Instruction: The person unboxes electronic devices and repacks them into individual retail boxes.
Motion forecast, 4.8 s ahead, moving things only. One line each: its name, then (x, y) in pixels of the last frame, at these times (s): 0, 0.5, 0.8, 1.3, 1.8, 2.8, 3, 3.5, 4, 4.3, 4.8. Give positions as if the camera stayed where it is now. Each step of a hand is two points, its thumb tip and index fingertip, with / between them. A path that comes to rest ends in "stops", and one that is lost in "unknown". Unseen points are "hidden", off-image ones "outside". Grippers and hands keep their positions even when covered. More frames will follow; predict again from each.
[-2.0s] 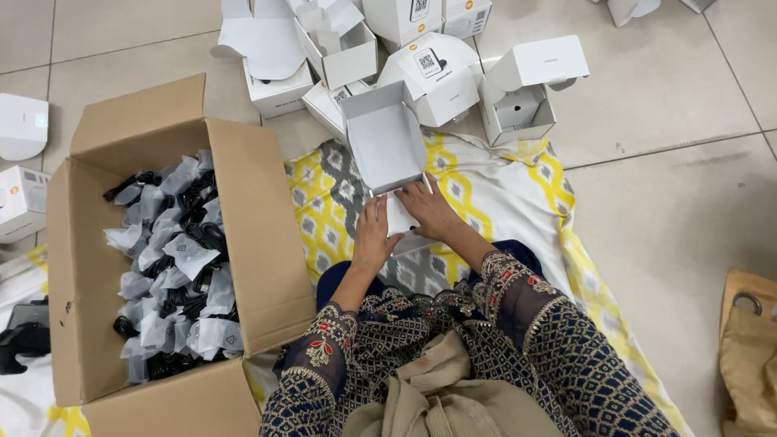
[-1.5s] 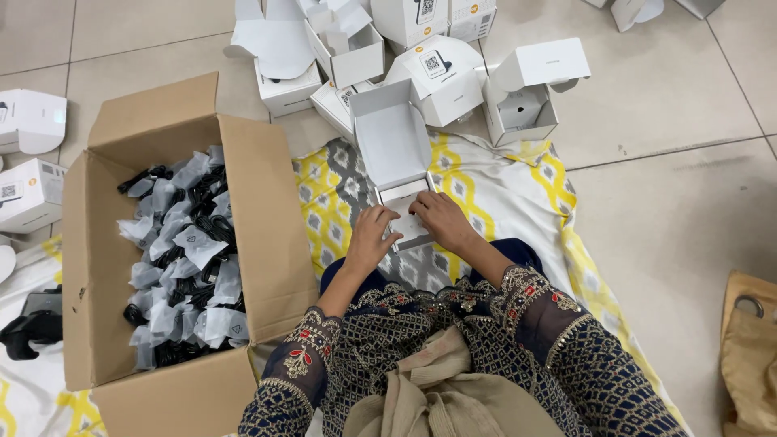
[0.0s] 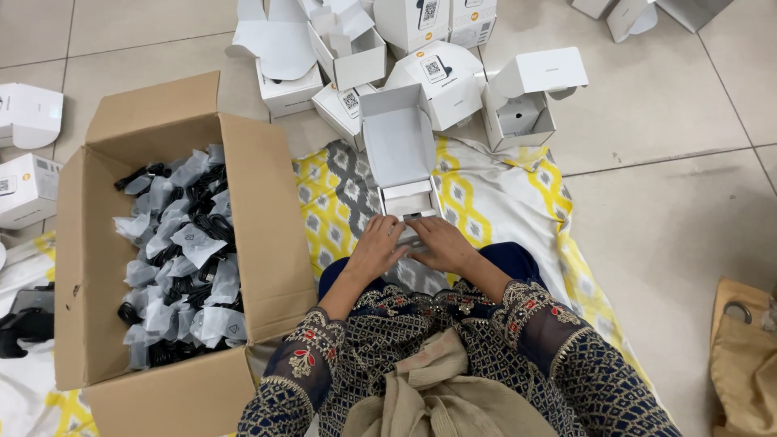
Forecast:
coiled black cable: hidden hidden (228, 215) (232, 211) (394, 188) (407, 206) (408, 207) (410, 200) stops
charger in translucent wrap: (225, 283) (225, 283) (225, 283) (225, 283) (225, 283) (225, 283) (225, 283) (225, 283) (225, 283) (223, 269) (282, 218)
left hand: (405, 248)/(402, 227) (259, 198)/(241, 186) (226, 215)/(207, 198) (229, 206)/(221, 199) (375, 185)/(369, 184) (388, 208)/(391, 202) (388, 207)/(391, 202) (345, 200)/(346, 180) (194, 257)/(185, 258) (235, 269)/(207, 268) (276, 217)/(275, 203)
right hand: (410, 256)/(409, 224) (271, 227)/(270, 206) (243, 238)/(226, 211) (241, 248)/(231, 197) (407, 189)/(409, 171) (417, 206)/(415, 190) (419, 210)/(412, 191) (353, 209)/(347, 189) (230, 269)/(225, 263) (234, 270)/(233, 263) (306, 206)/(291, 194)

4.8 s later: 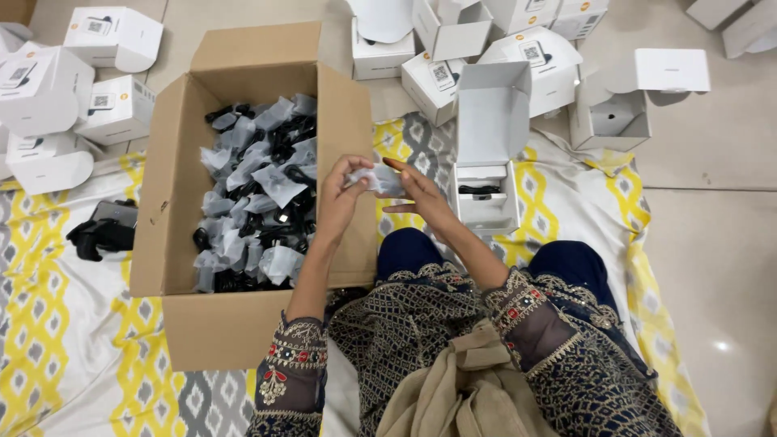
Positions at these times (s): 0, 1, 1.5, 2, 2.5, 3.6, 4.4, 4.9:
charger in translucent wrap: (380, 181) (487, 195) (489, 195) (489, 193) (488, 192) (487, 191) (487, 191) hidden
left hand: (367, 181)/(369, 167) (482, 202)/(471, 196) (478, 194)/(471, 198) (481, 200)/(472, 191) (478, 198)/(469, 188) (469, 203)/(471, 188) (447, 145)/(444, 144) (437, 184)/(445, 187)
right hand: (400, 175)/(385, 161) (490, 212)/(502, 186) (492, 211)/(497, 185) (494, 209)/(501, 185) (492, 207)/(502, 188) (496, 202)/(493, 191) (520, 152)/(531, 136) (547, 179)/(529, 174)

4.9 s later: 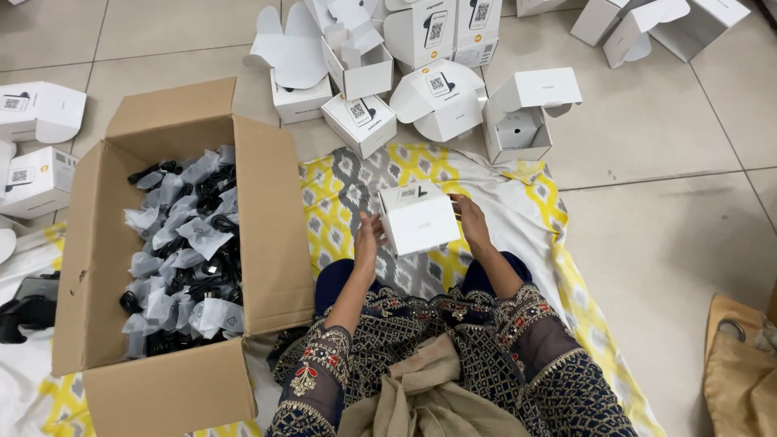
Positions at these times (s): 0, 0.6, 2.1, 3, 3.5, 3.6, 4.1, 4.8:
white retail box with QR print: (418, 218) (419, 232) (407, 197) (411, 227) (512, 199) (540, 193) (594, 168) (620, 154)
left hand: (364, 214)/(376, 215) (406, 247)/(389, 244) (389, 210)/(373, 188) (372, 206)/(382, 225) (499, 192)/(497, 194) (531, 189)/(518, 189) (582, 181)/(572, 169) (515, 151)/(516, 143)
right hand: (462, 195)/(449, 192) (427, 239)/(450, 217) (435, 198)/(438, 183) (452, 205)/(440, 216) (553, 193)/(564, 189) (581, 188)/(602, 184) (591, 187)/(616, 156) (561, 159)/(575, 128)

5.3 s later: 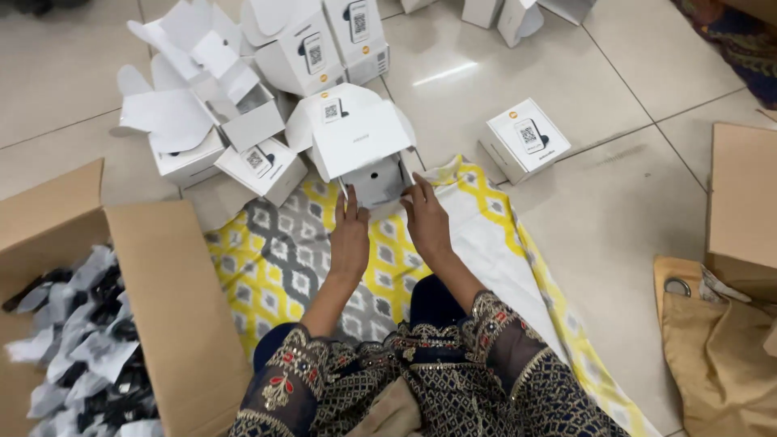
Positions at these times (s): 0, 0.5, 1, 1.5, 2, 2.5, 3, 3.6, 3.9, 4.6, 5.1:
white retail box with QR print: (373, 172) (339, 265) (328, 266) (328, 269) stops
coiled black cable: hidden hidden hidden hidden hidden hidden hidden hidden hidden (174, 334) (165, 315)
left hand: (355, 225)/(361, 213) (331, 300)/(323, 291) (308, 252)/(282, 210) (312, 286)/(295, 226) (320, 297)/(296, 234) (325, 307)/(300, 243) (316, 285)/(317, 272) (321, 292)/(310, 267) (251, 289)/(240, 270) (115, 371)/(101, 378) (89, 387)/(95, 377)
right hand: (403, 201)/(408, 187) (365, 308)/(364, 285) (340, 311)/(343, 299) (331, 279)/(318, 252) (349, 280)/(323, 242) (349, 284)/(322, 259) (351, 297)/(337, 294) (331, 324)/(330, 291) (260, 326)/(255, 303) (118, 384)/(117, 364) (139, 370)/(124, 330)

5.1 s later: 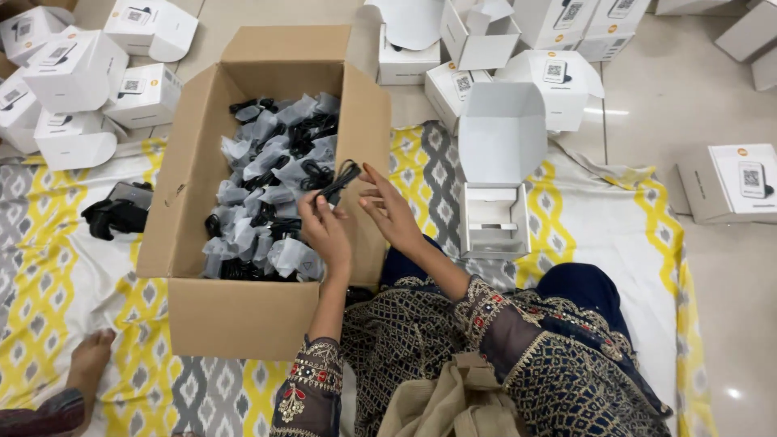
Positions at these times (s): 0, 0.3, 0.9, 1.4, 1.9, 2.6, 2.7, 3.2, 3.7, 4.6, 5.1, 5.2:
coiled black cable: (338, 185) (460, 190) (486, 219) (496, 211) stops
charger in translucent wrap: (293, 174) (293, 174) (293, 174) (293, 174) (293, 174) (307, 168) (324, 166) (496, 223) stops
left hand: (319, 198)/(320, 194) (445, 193)/(444, 188) (482, 213)/(482, 206) (443, 178)/(445, 172) (303, 190)/(283, 180) (304, 182)/(293, 165) (325, 181)/(312, 163) (493, 213)/(499, 203) (494, 216)/(491, 213) (499, 226)/(484, 228) (495, 234)/(483, 224) (493, 235)/(482, 225)
right hand: (360, 204)/(364, 167) (486, 199)/(492, 177) (524, 229)/(529, 206) (461, 211)/(464, 187) (328, 227)/(327, 206) (345, 232)/(341, 199) (373, 227)/(375, 194) (515, 222)/(506, 213) (508, 231)/(514, 217) stops

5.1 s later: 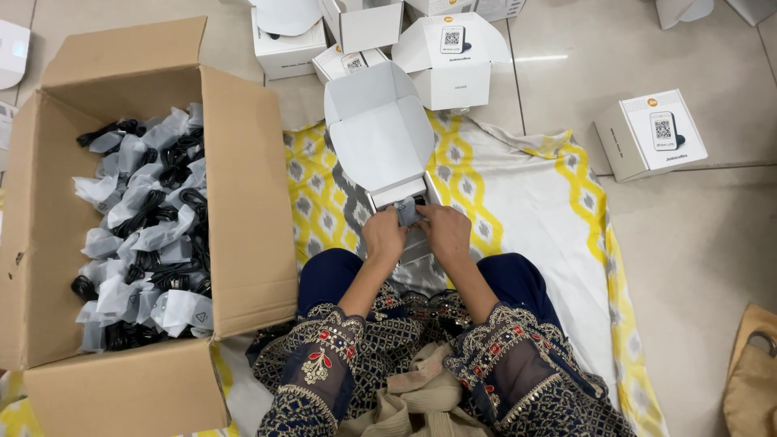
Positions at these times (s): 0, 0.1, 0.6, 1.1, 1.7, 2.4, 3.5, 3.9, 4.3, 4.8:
left hand: (407, 228)/(393, 220) (405, 230)/(392, 221) (406, 227)/(391, 213) (397, 225)/(389, 212) (400, 226)/(390, 210) (402, 224)/(391, 211) (384, 223)/(373, 203) (394, 223)/(372, 203) (399, 220)/(369, 196) (395, 220)/(370, 196)
right hand: (417, 225)/(418, 209) (417, 224)/(419, 208) (418, 221)/(420, 206) (417, 223)/(419, 204) (427, 217)/(419, 204) (424, 212)/(420, 203) (418, 205)/(416, 199) (408, 188)/(412, 178) (419, 228)/(437, 178) (424, 212)/(446, 207)

